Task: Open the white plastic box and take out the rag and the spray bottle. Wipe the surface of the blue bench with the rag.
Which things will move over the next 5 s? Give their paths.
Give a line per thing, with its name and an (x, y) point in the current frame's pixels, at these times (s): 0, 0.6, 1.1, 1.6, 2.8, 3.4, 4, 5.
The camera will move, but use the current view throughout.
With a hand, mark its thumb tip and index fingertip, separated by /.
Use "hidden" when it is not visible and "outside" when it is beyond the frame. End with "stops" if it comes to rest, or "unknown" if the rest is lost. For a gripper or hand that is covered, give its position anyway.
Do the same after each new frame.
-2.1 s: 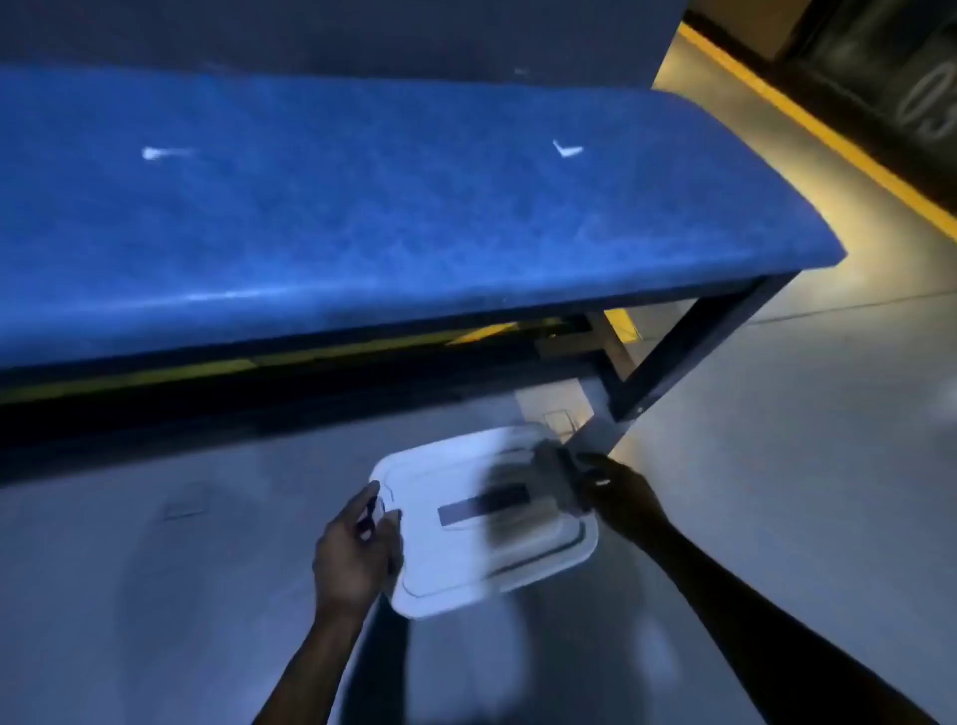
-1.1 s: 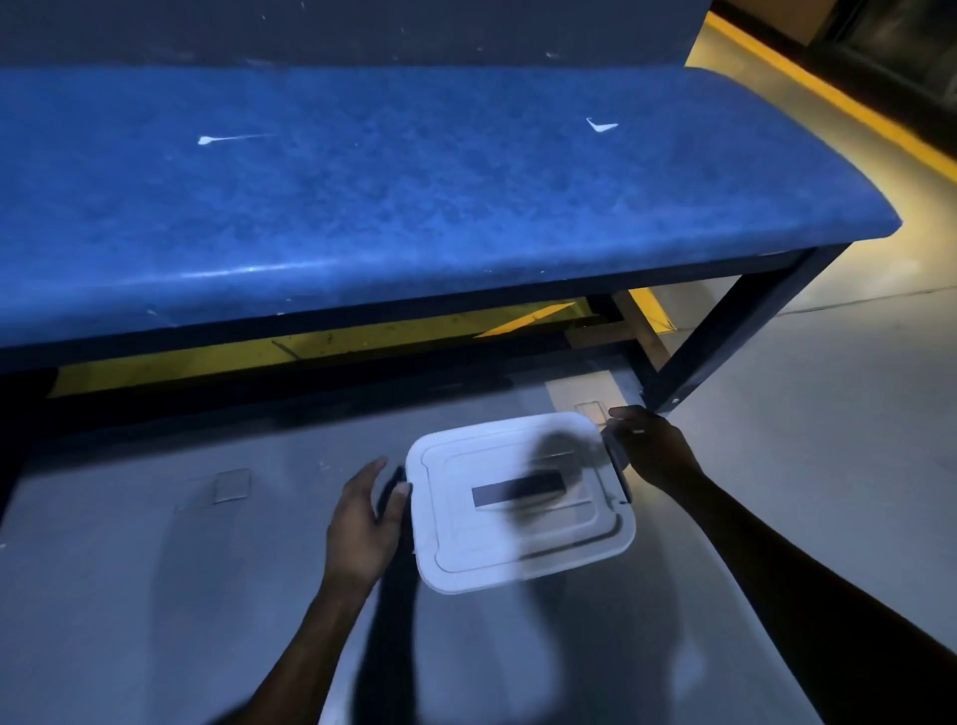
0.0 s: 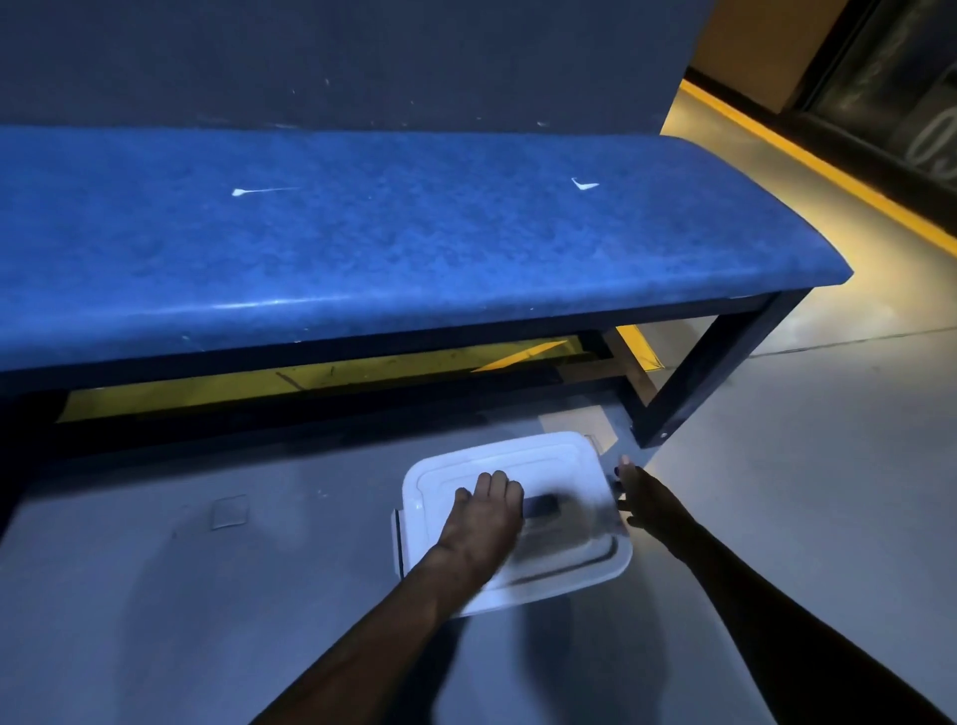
white plastic box lid: (516, 517) (234, 558) (233, 625) (245, 526) stops
pink spray bottle with white and red trigger: hidden (499, 560) (494, 563) (505, 511) (479, 438) (341, 484) hidden (260, 465)
blue-purple rag: hidden (466, 540) (466, 540) (466, 540) (273, 535) outside outside (121, 195)
left hand: (486, 563)/(496, 528) (215, 568)/(212, 562) (247, 611)/(230, 609) (348, 480)/(349, 467) (288, 518)/(296, 487) (40, 618)/(44, 596) (79, 495)/(86, 467) outside
right hand: (613, 449)/(608, 490) (584, 470)/(588, 489) (493, 562)/(500, 529) (495, 556)/(491, 492) (455, 467)/(468, 412) (317, 504)/(307, 479) (231, 430)/(175, 465) (215, 187)/(236, 130)

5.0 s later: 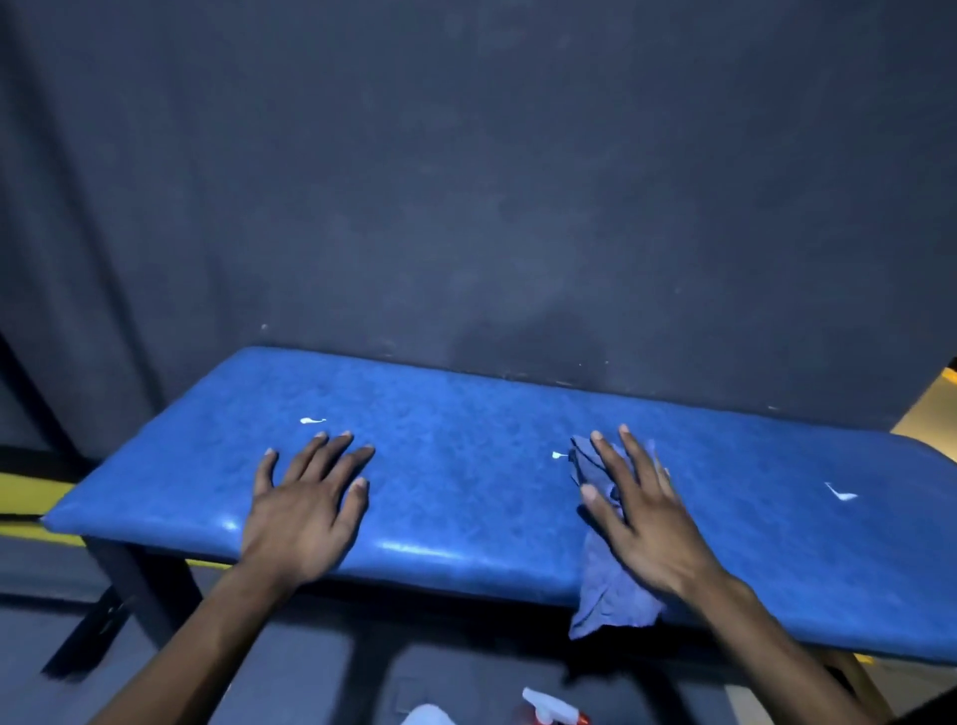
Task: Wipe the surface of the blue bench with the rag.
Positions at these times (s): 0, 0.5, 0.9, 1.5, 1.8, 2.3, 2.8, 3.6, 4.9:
blue-purple rag: (610, 546) (581, 534) (492, 484) (452, 476) (560, 498) (308, 425) (361, 442) (310, 380) (279, 419)
left hand: (355, 480)/(365, 452) (354, 480)/(364, 454) (354, 481)/(364, 455) (354, 478)/(363, 450) (344, 478)/(341, 447) (269, 466)/(246, 428) (255, 470)/(245, 426) stops
right hand: (590, 488)/(594, 436) (570, 505)/(553, 478) (477, 446)/(471, 428) (439, 465)/(448, 432) (565, 487)/(553, 457) (316, 403)/(307, 390) (365, 424)/(378, 388) (321, 380)/(320, 356) (295, 427)/(287, 404)

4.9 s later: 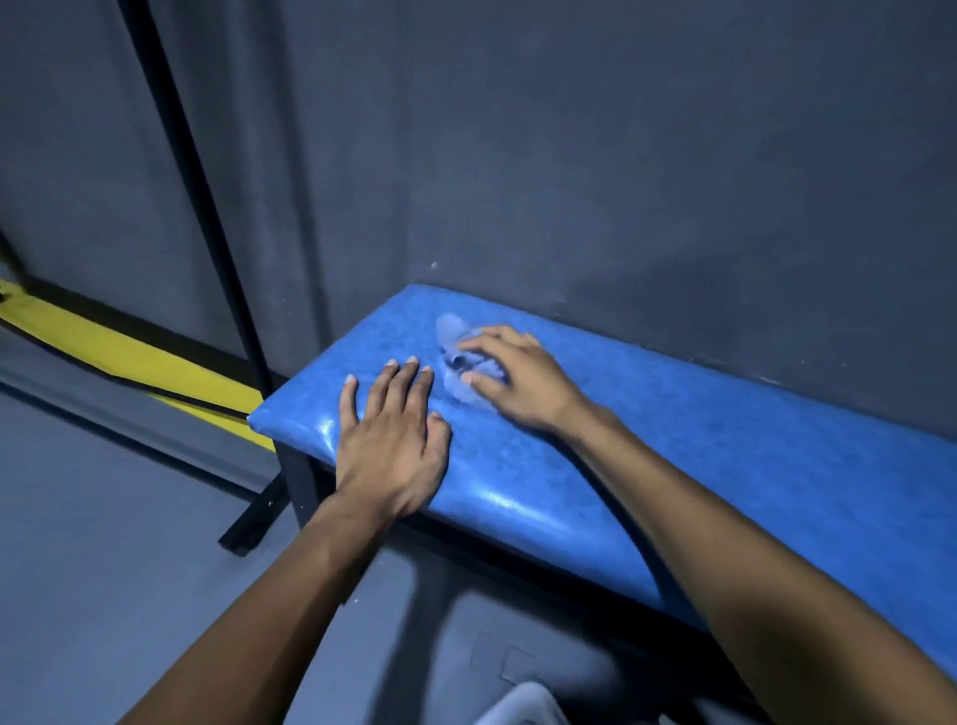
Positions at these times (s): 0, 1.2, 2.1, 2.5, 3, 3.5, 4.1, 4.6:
blue-purple rag: (467, 363) (760, 510) (802, 559) (765, 440) (783, 452) outside outside outside
left hand: (433, 411)/(423, 365) (570, 460)/(554, 420) (730, 523)/(694, 448) (726, 518)/(697, 449) (718, 512)/(701, 450) (820, 537)/(777, 482) outside outside
right hand: (470, 374)/(462, 348) (775, 523)/(752, 483) (815, 581)/(788, 535) (772, 451)/(756, 424) (783, 469)/(774, 441) outside outside outside

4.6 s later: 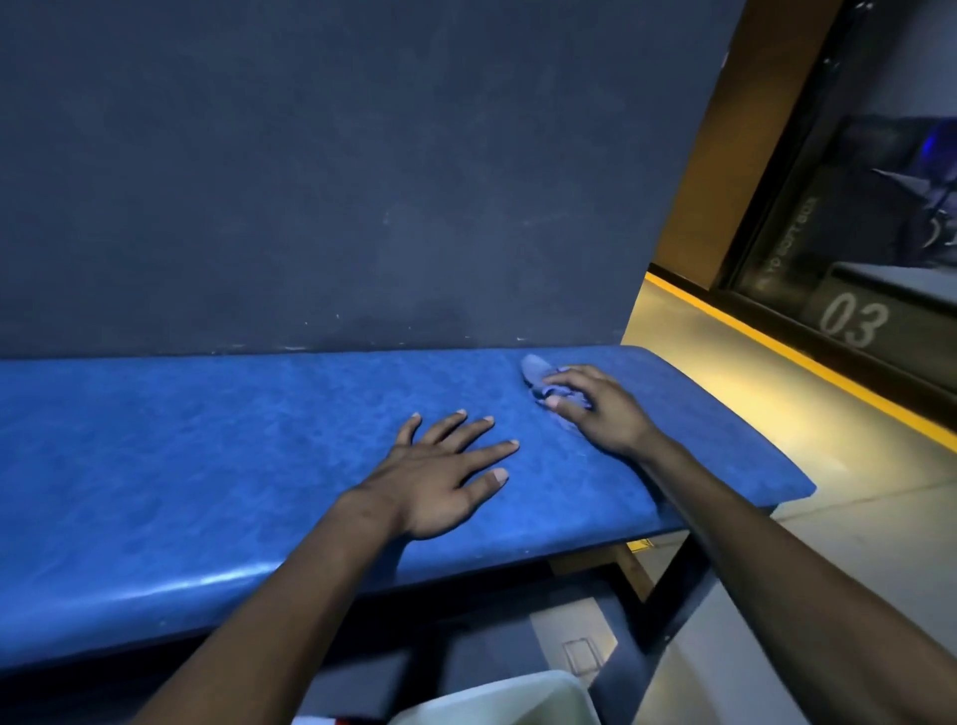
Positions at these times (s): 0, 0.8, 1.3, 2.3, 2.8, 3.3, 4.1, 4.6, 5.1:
blue-purple rag: (550, 387) (573, 393) (557, 385) (495, 475) (469, 467) (335, 473) (252, 398) (324, 382) (373, 391)
left hand: (502, 470)/(518, 437) (503, 467)/(522, 439) (501, 465)/(521, 437) (395, 452)/(367, 405) (384, 451)/(368, 404) (175, 479)/(168, 422) stops
right hand: (550, 401)/(543, 385) (573, 397)/(566, 381) (559, 389)/(552, 373) (504, 484)/(482, 469) (478, 477)/(455, 457) (347, 479)/(323, 462) (241, 412)/(237, 398) (314, 393)/(315, 383) (366, 400)/(361, 387)

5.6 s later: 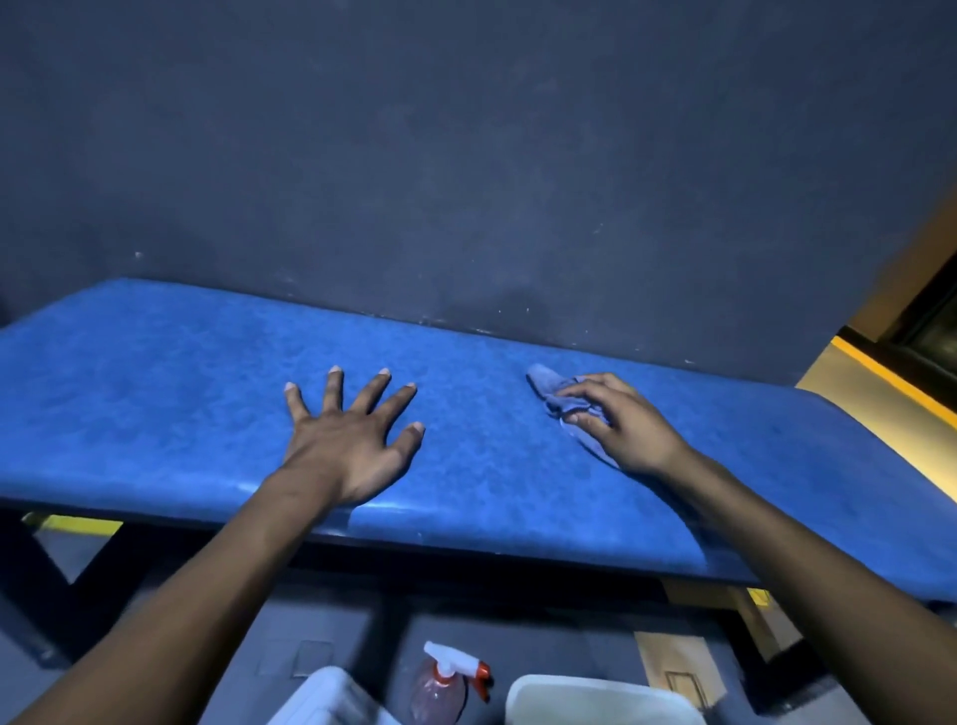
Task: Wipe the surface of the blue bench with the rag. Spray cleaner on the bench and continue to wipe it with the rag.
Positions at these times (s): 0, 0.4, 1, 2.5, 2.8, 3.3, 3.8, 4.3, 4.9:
pink spray bottle with white and red trigger: (441, 688) (441, 688) (441, 688) (420, 693) (417, 684) outside (176, 645) (98, 570) (115, 553)
blue-purple rag: (565, 405) (508, 432) (547, 419) (503, 420) (500, 420) (503, 418) (505, 421) (499, 418) (498, 416)
left hand: (420, 423)/(412, 376) (417, 422)/(409, 376) (418, 422)/(410, 379) (437, 670)/(417, 687) (453, 702)/(418, 632) (458, 671)/(467, 656) (260, 440)/(254, 498) (171, 425)/(164, 452) (135, 396)/(142, 438)
right hand: (570, 417)/(559, 399) (520, 448)/(503, 426) (554, 431)/(538, 412) (505, 430)/(493, 408) stops

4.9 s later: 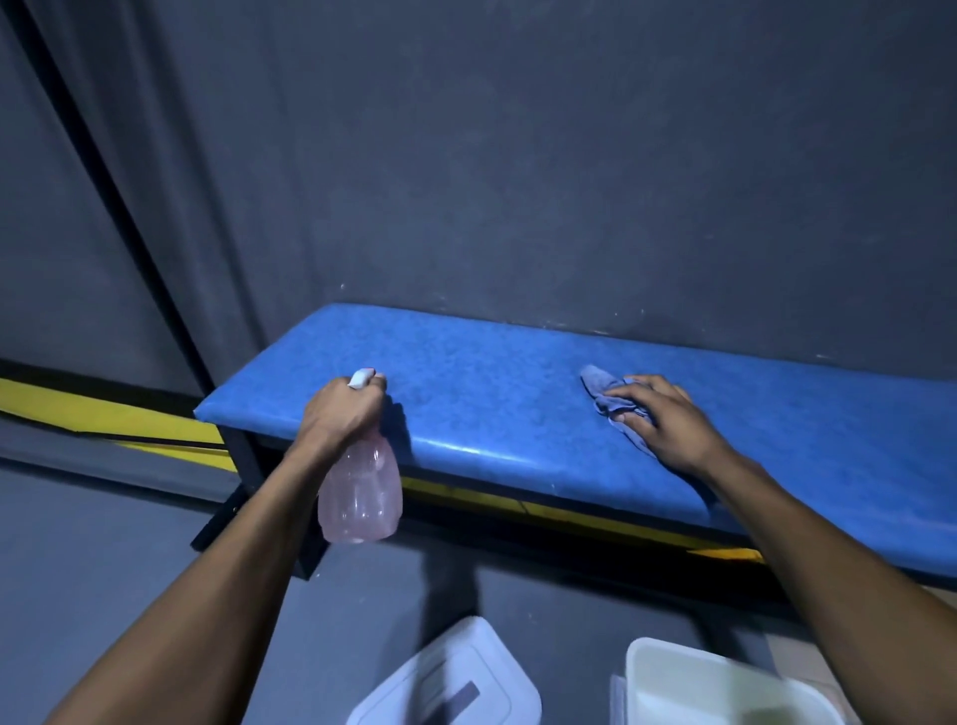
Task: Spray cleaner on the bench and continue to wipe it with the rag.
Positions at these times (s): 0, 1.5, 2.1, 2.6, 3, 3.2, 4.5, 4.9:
pink spray bottle with white and red trigger: (360, 475) (537, 537) (642, 530) (699, 544) (679, 536) (685, 542) (577, 674) (595, 681)
blue-purple rag: (615, 401) (729, 420) (920, 466) (922, 464) (924, 464) (920, 462) (842, 448) (843, 446)
left hand: (373, 375)/(373, 404) (593, 426)/(588, 458) (711, 427)/(700, 464) (774, 452)/(758, 484) (733, 429)/(724, 450) (739, 432)/(738, 455) (606, 646)/(603, 627) (625, 659)/(624, 639)
right hand: (621, 416)/(609, 398) (731, 430)/(725, 414) (920, 470)/(915, 455) (926, 470)/(920, 454) (926, 471)/(921, 455) (925, 473)/(922, 456) (849, 456)/(842, 439) (846, 454)/(842, 438)

